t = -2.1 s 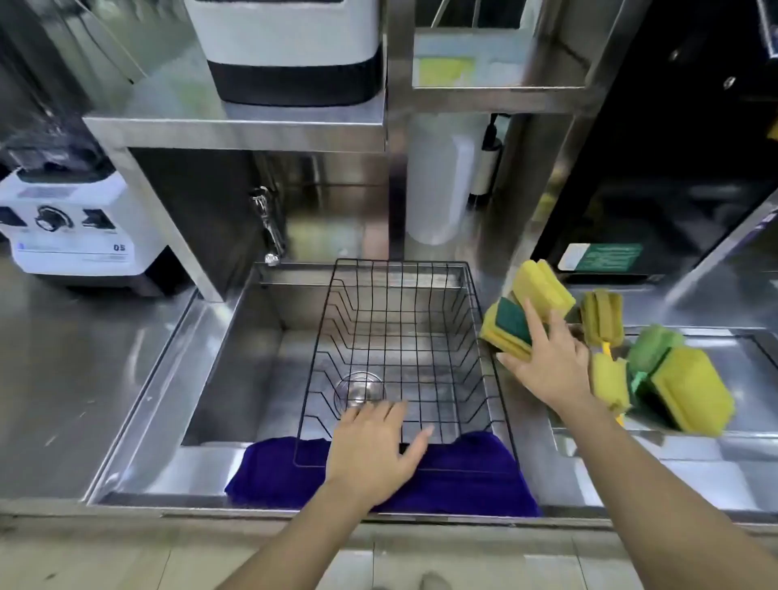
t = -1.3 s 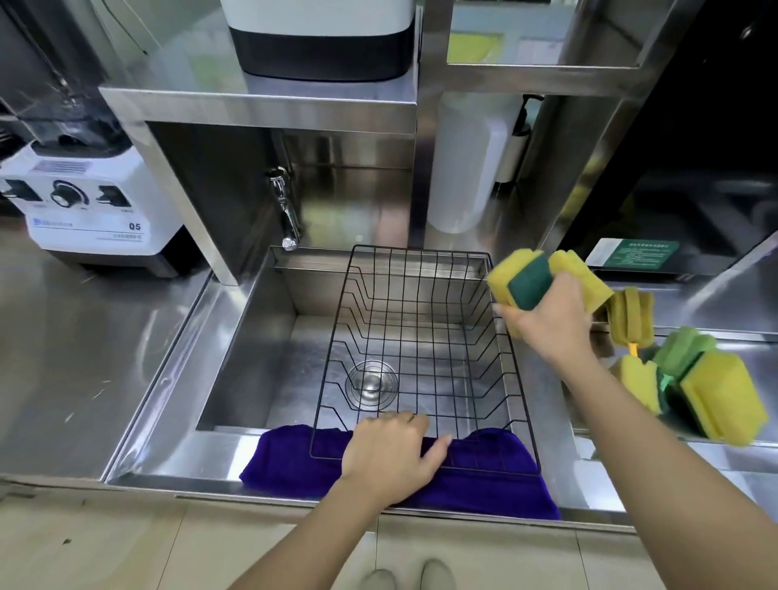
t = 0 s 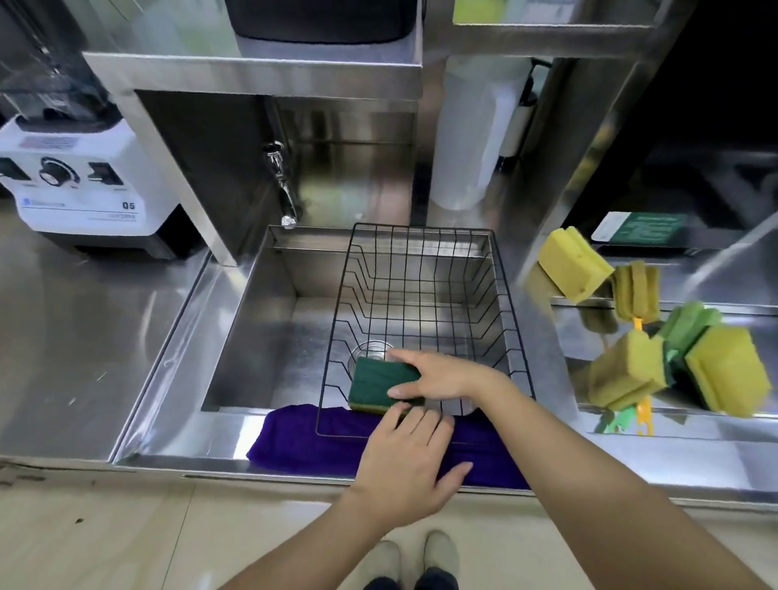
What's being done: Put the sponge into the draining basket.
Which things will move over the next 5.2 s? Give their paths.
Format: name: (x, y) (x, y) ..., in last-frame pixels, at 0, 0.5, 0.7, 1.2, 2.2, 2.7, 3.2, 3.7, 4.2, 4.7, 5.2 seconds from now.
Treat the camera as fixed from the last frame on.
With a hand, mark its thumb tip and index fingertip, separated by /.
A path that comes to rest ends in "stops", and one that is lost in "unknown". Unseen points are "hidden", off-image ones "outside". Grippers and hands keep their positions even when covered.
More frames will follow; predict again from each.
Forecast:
yellow and green sponge: (628, 370) (628, 370) (628, 370) (615, 359) (397, 317) (388, 339) stops
yellow and green sponge: (575, 264) (575, 264) (575, 264) (575, 264) (575, 264) (575, 264) (575, 264) (575, 264) (570, 262) (533, 258) (461, 254)
left hand: (469, 459)/(444, 427) (551, 458)/(519, 423) (552, 456)/(520, 423) (546, 454)/(521, 414) (429, 442)/(420, 414) (428, 438)/(420, 417) (428, 437)/(420, 416) (519, 459)/(507, 419) (528, 453)/(511, 427) (520, 449)/(509, 427) (429, 439)/(413, 421)
right hand: (388, 392)/(383, 357) (564, 301)/(554, 294) (620, 310)/(674, 306) (612, 325)/(621, 345) (421, 330)/(409, 311) (408, 343)/(393, 319) (408, 341)/(394, 322) (483, 294)/(472, 288) (571, 273)/(619, 267) (539, 272)/(549, 245) (475, 260)/(489, 251)

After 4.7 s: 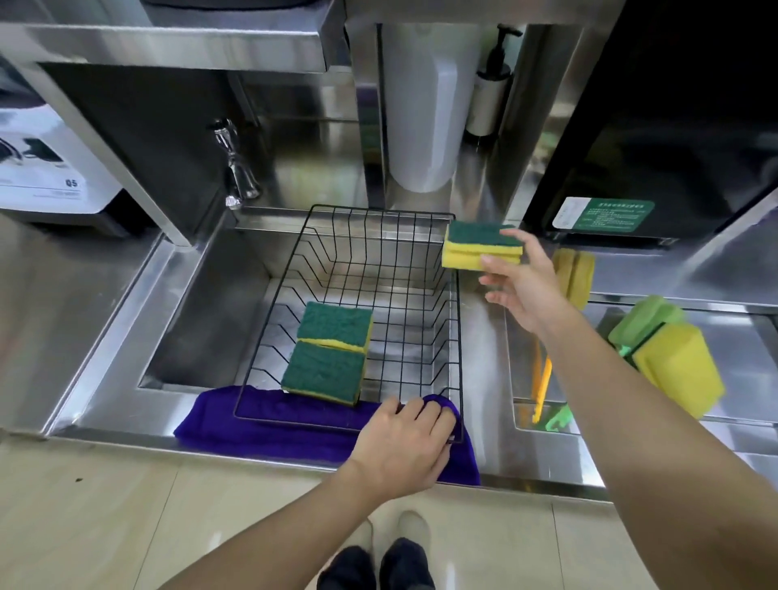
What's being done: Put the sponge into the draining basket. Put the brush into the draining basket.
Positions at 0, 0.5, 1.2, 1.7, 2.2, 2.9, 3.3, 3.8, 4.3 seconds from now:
yellow and green sponge: (481, 246) (408, 239) (344, 283) (336, 285) (343, 286) stops
yellow and dark green sponge: (678, 369) (678, 369) (678, 369) (678, 369) (678, 369) (651, 358) (656, 317) (465, 243) (389, 233)
left hand: (444, 441)/(437, 419) (354, 427)/(340, 408) (357, 425)/(343, 415) (354, 430)/(348, 411) (433, 456)/(428, 408) (466, 437)/(445, 414) (464, 434)/(447, 407) (390, 439)/(354, 412) (357, 428)/(327, 411)
right hand: (482, 260)/(496, 232) (419, 245)/(436, 236) (353, 293)/(366, 273) (365, 304)/(375, 291) (487, 285)/(485, 280) (633, 378)/(668, 340) (652, 279)/(724, 276) (466, 244)/(492, 231) (399, 219)/(406, 226)

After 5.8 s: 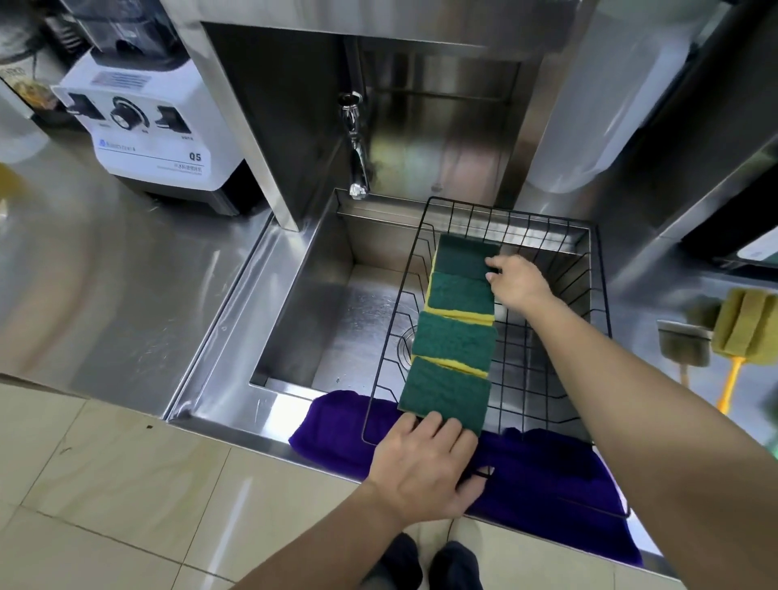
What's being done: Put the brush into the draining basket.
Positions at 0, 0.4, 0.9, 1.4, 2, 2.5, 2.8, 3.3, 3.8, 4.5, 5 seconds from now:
yellow and dark green sponge: (466, 258) (436, 269) stops
yellow sponge brush with orange handle: (737, 362) (737, 362) (737, 362) (687, 337) (514, 314) (481, 330) (478, 329) (485, 335) stops
green sponge brush: (765, 404) (765, 404) (765, 404) (765, 404) (765, 404) (765, 404) (765, 404) (765, 404) (767, 404) (698, 297) (525, 323)
left hand: (480, 467)/(454, 453) (463, 463)/(435, 441) (552, 496)/(536, 453) (551, 496)/(537, 455) (498, 480)/(480, 440) (499, 479)/(480, 443) (501, 484)/(484, 449) (562, 495)/(541, 455) (566, 478)/(546, 447) (566, 478)/(548, 439) (542, 475)/(519, 438)
right hand: (486, 274)/(486, 259) (492, 297)/(495, 282) (678, 363)/(694, 352) (657, 371)/(651, 376) (495, 337)/(499, 348) (474, 365)/(482, 358) (467, 363)/(477, 357) (616, 321)/(607, 320) (730, 407)/(774, 422) (656, 322)/(661, 320) (511, 347)/(524, 337)

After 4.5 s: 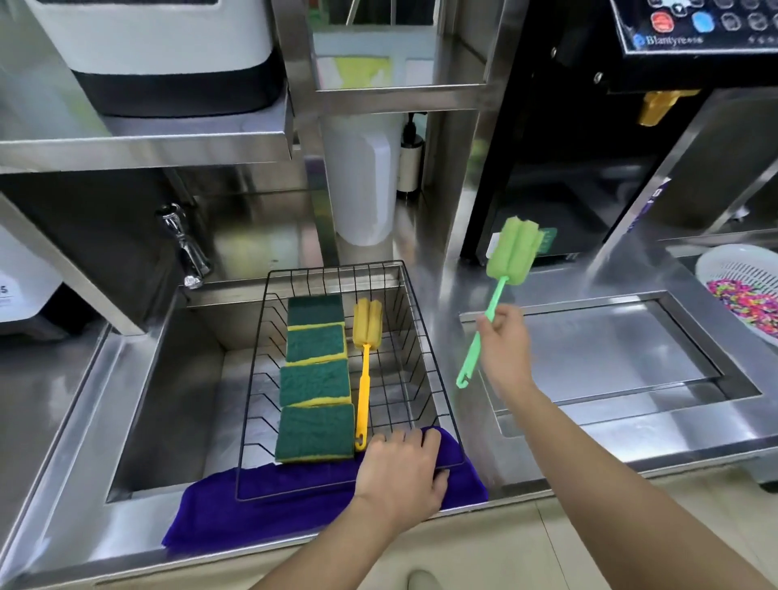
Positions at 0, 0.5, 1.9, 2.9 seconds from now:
green sponge brush: (500, 290) (393, 341) (393, 352) (396, 359)
left hand: (446, 464)/(429, 435) (428, 469)/(406, 443) (389, 341)/(366, 280) (378, 339)/(360, 302)
right hand: (480, 315)/(485, 313) (387, 364)/(396, 353) (376, 340)/(378, 275) (377, 346)/(371, 292)

